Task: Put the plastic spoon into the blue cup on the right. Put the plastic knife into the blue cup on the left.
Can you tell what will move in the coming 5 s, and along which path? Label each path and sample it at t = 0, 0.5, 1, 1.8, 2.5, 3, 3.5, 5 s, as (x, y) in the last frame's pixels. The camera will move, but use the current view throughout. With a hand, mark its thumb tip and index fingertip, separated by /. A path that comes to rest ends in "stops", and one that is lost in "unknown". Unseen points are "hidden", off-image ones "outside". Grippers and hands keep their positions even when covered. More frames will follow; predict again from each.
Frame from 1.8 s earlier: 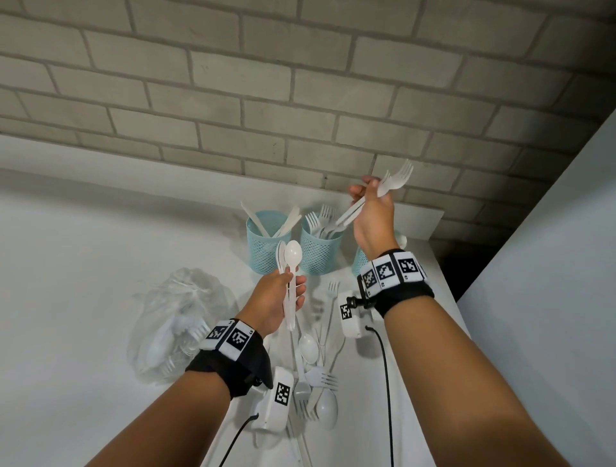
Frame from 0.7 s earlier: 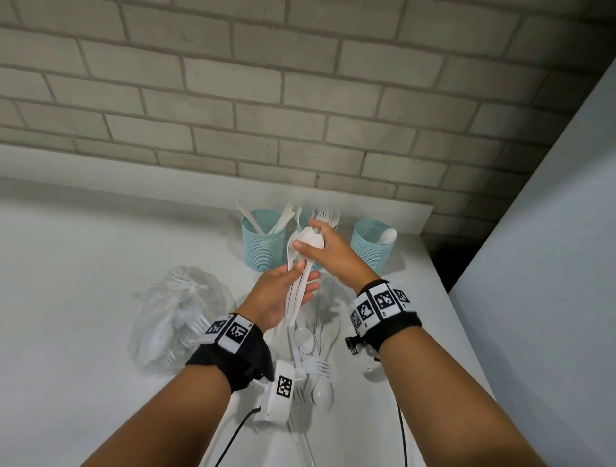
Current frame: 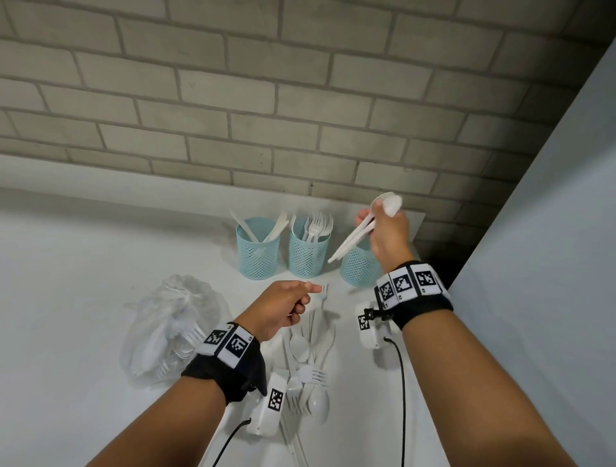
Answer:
white plastic knife: hidden (324, 348) (324, 348) (315, 292) (323, 266) (328, 262) (329, 257) (351, 253)
white plastic spoon: (298, 342) (298, 342) (298, 342) (300, 291) (310, 258) (321, 251) (318, 256) (296, 258)
white plastic spoon: hidden hidden hidden hidden (312, 314) (312, 325) (302, 326) (293, 323)
white plastic fork: hidden hidden hidden (303, 357) (315, 420) stops
left hand: (310, 285)/(321, 289) (277, 305)/(272, 307) (280, 320)/(265, 321) (307, 305)/(308, 312) (313, 266)/(329, 274) (321, 272)/(331, 271) (319, 283)/(329, 275) (295, 281)/(306, 270)
right hand: (376, 203)/(374, 202) (374, 217)/(381, 207) (324, 315)/(346, 326) (303, 319)/(306, 312) (309, 280)/(313, 274) (316, 269)/(317, 263) (321, 257)/(312, 260) (342, 242)/(332, 243)

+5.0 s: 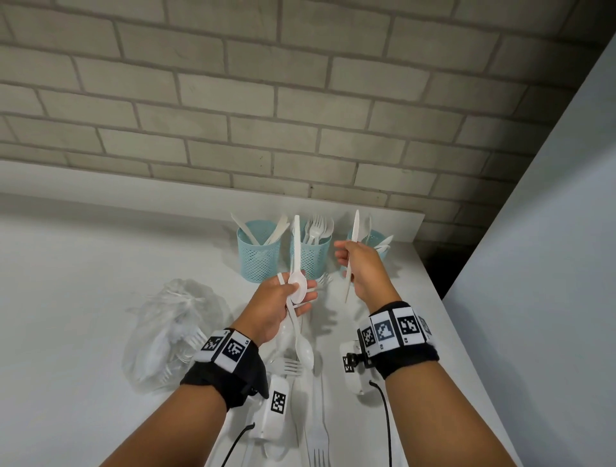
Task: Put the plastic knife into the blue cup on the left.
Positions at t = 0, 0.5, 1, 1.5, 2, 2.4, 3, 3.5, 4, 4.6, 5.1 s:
white plastic knife: (352, 254) (282, 201) (268, 234) (278, 233) (278, 233) hidden hidden hidden hidden hidden hidden
white plastic spoon: (297, 260) (258, 249) (281, 269) (313, 289) (340, 313) (353, 293) (357, 286) (335, 330) (388, 214) (370, 220) (363, 234)
white plastic spoon: (295, 325) (270, 314) (273, 313) (301, 321) (303, 307) (306, 287) (363, 278) (337, 322) (392, 213) (373, 220) (371, 237)
white plastic spoon: (286, 327) (258, 313) (265, 305) (292, 309) (288, 300) (286, 297) (290, 298) (328, 305) (395, 210) (378, 218) (377, 240)
left hand: (297, 284)/(307, 272) (259, 272)/(263, 259) (280, 278)/(281, 265) (307, 273)/(313, 273) (292, 266)/(297, 267) (285, 265)/(299, 269) (285, 270)/(298, 264) (322, 302)/(339, 309) (315, 295)/(331, 293) (305, 328)/(306, 315) (304, 366)/(289, 310)
right hand: (343, 244)/(333, 245) (272, 202)/(269, 198) (266, 217)/(264, 218) (312, 263)/(329, 286) (314, 308)/(322, 308) (332, 287)/(333, 292) (353, 261)/(355, 266) (317, 277)/(317, 301) (383, 194)/(378, 204) (365, 210)/(375, 205) (400, 213)/(409, 204)

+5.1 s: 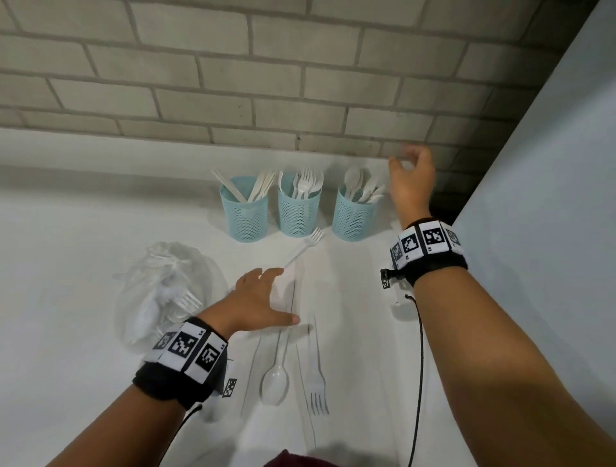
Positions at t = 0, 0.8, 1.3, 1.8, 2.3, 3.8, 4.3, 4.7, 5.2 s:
white plastic spoon: (278, 366) (278, 366) (278, 366) (316, 320) (308, 311) (316, 310) (317, 281) (318, 253) (317, 250)
white plastic spoon: hidden (270, 334) (294, 322) (307, 308) hidden (300, 316) (299, 290) (299, 268) (297, 265)
white plastic knife: hidden hidden hidden hidden hidden (293, 334) (294, 325) (304, 316) (304, 317)
white plastic fork: (304, 247) (304, 247) (304, 247) (304, 247) (308, 244) (314, 275) (303, 246) (294, 229) (299, 226)
white plastic fork: (316, 371) (316, 371) (316, 371) (321, 361) (321, 356) hidden (314, 296) (312, 268) (304, 259)
white plastic fork: (279, 323) (279, 323) (284, 326) (303, 303) hidden hidden hidden hidden (289, 241)
left hand: (298, 319)/(280, 267) (281, 444)/(264, 321) (306, 426)/(288, 321) (319, 352)/(296, 287) (330, 364)/(291, 277) (314, 296)/(309, 303) (306, 268)/(304, 263) (307, 247)/(318, 247) (306, 248)/(315, 247)
right hand: (394, 159)/(404, 148) (443, 347)/(462, 340) (361, 372)/(390, 342) (326, 338)/(327, 334) (287, 273)/(288, 256) (304, 310)/(310, 306) (308, 273)/(304, 263) (302, 247)/(300, 239) (299, 240)/(298, 236)

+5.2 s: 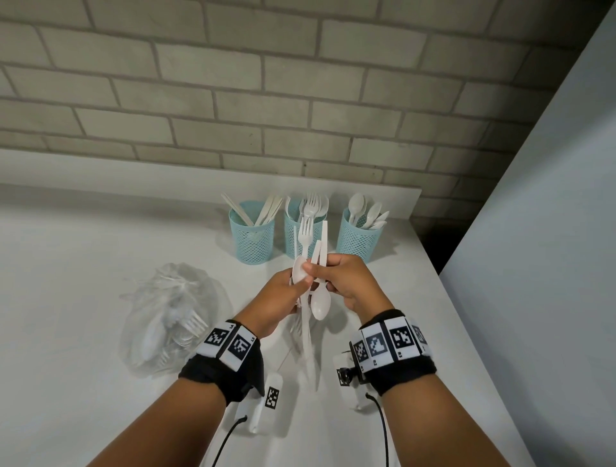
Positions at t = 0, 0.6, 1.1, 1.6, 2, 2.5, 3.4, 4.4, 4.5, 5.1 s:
white plastic spoon: (322, 274) (316, 274) (316, 278) (353, 244) (354, 245) (334, 253) (383, 189) (366, 210) hidden hidden
white plastic spoon: (302, 289) (296, 285) (301, 288) (294, 283) (289, 289) (304, 275) (376, 197) (372, 216) hidden hidden
white plastic knife: (309, 342) (285, 335) (282, 331) (284, 336) (292, 345) (295, 340) (299, 306) (306, 312) (311, 309) (322, 277)
white plastic fork: (305, 250) (304, 246) (316, 249) (310, 244) (304, 244) (298, 237) (293, 216) (270, 228) (267, 227) (250, 233)
white plastic fork: (310, 284) (305, 279) (298, 288) (303, 269) (302, 273) (300, 265) (297, 247) (285, 261) (283, 260) (273, 259)
white plastic fork: (295, 265) (294, 258) (306, 254) (293, 252) (294, 251) (293, 242) (290, 227) (268, 238) (265, 237) (240, 241)
left hand: (312, 273)/(321, 272) (309, 276)/(314, 269) (319, 293)/(324, 285) (301, 270)/(313, 264) (303, 279)/(311, 267) (305, 265)/(314, 263) (298, 244)/(305, 237) (285, 248)/(289, 236) (283, 247)/(286, 236) (268, 247)/(272, 237)
right hand: (305, 265)/(304, 260) (310, 261)/(340, 221) (309, 276)/(317, 295) (344, 231)/(333, 245) (329, 238)/(325, 237) (315, 245)/(315, 246) (373, 188)/(384, 178) (291, 310)/(288, 311) (296, 310)/(291, 311) (322, 285)/(313, 286)

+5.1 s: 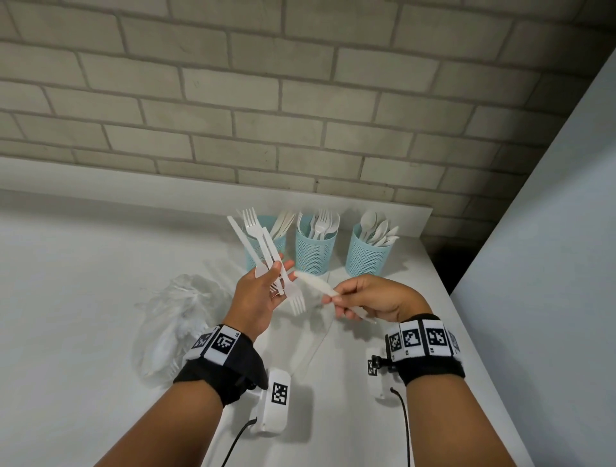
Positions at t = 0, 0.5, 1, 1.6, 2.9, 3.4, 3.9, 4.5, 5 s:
white plastic knife: (332, 294) (336, 267) (296, 195) (276, 224) (281, 227) hidden hidden hidden hidden
white plastic fork: (263, 247) (281, 251) (261, 247) (262, 246) (301, 258) (318, 265) (334, 236) (341, 277) (327, 259)
white plastic fork: (285, 274) (294, 284) (276, 281) (274, 282) (341, 252) (323, 259) (338, 228) (344, 279) (324, 261)
white plastic fork: (253, 255) (265, 263) (246, 263) (241, 265) (264, 273) (279, 274) (314, 299) (309, 292) (336, 257)
left hand: (280, 262)/(284, 252) (291, 269)/(296, 264) (273, 268)/(277, 263) (272, 265)/(276, 263) (289, 270)/(304, 275) (305, 278)/(318, 284) (325, 318)/(327, 327) (295, 282)/(291, 280) (294, 267)/(323, 293)
right hand: (332, 302)/(323, 302) (330, 247)/(316, 253) (296, 193)/(303, 178) (277, 211)/(272, 204) (340, 261)/(338, 260) (311, 254)/(307, 270) (328, 238)/(321, 243) (327, 284)/(330, 304) (314, 266)/(311, 261)

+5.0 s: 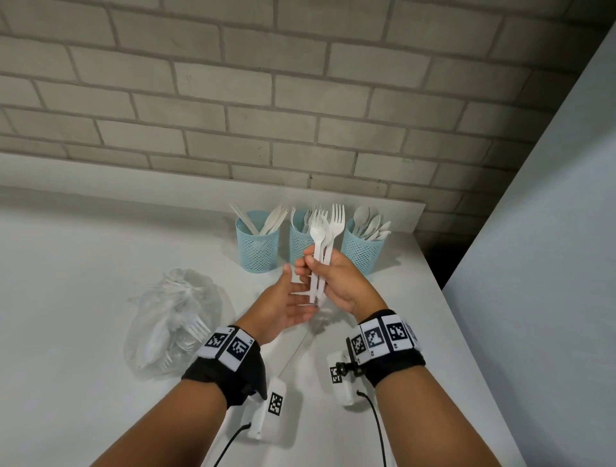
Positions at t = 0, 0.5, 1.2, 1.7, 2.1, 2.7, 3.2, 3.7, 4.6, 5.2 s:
white plastic fork: (319, 252) (297, 265) (313, 246) (322, 211) (315, 220) hidden hidden hidden hidden hidden
white plastic fork: (316, 254) (296, 265) (311, 246) (320, 211) (306, 220) hidden hidden hidden hidden hidden
white plastic fork: (328, 250) (300, 267) (316, 247) (325, 212) (328, 224) hidden hidden hidden hidden hidden
white plastic knife: (296, 351) (296, 351) (296, 351) (307, 324) (311, 325) (309, 326) (242, 337) (272, 350) (281, 323) (304, 303)
white plastic knife: (315, 289) (315, 289) (315, 289) (315, 289) (315, 289) (315, 289) (304, 316) (297, 307) (308, 283) (339, 266)
left hand: (286, 261)/(315, 286) (286, 284)/(304, 294) (296, 271)/(302, 281) (323, 341)/(301, 309) (314, 344)/(293, 323) (294, 332)/(289, 342) (245, 315)/(245, 329) (268, 331)/(269, 322) (285, 301)/(289, 301) (292, 305)/(297, 302)
right hand: (306, 260)/(303, 255) (281, 256)/(285, 244) (321, 221)/(321, 227) (330, 193)/(334, 198) (335, 204)/(344, 188) (349, 307)/(365, 300) (300, 304)/(305, 294) (316, 323)/(315, 325) (301, 279)/(300, 283) (320, 273)/(320, 271)

